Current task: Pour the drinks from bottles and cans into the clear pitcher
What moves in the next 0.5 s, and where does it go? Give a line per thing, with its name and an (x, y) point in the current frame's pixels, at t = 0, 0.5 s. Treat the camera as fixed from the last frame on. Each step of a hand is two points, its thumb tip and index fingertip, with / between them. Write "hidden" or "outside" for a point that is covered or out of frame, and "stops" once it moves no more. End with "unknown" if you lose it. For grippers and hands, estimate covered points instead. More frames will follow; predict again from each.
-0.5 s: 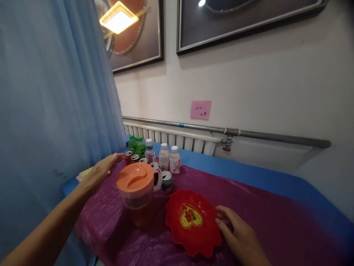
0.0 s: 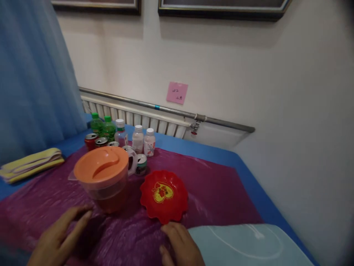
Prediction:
left hand: (90, 215)/(92, 209) (102, 236)/(110, 231)

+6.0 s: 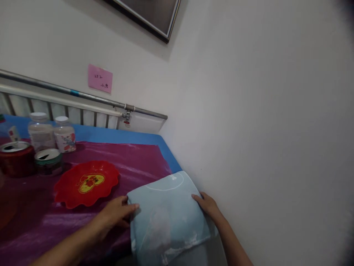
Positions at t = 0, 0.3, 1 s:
light blue folded cloth: (169, 216) (184, 221) (157, 206)
left hand: (141, 203)/(136, 203) (161, 227)/(153, 219) (134, 211)/(141, 191)
right hand: (194, 194)/(195, 194) (208, 202)/(205, 202) (170, 181)/(172, 172)

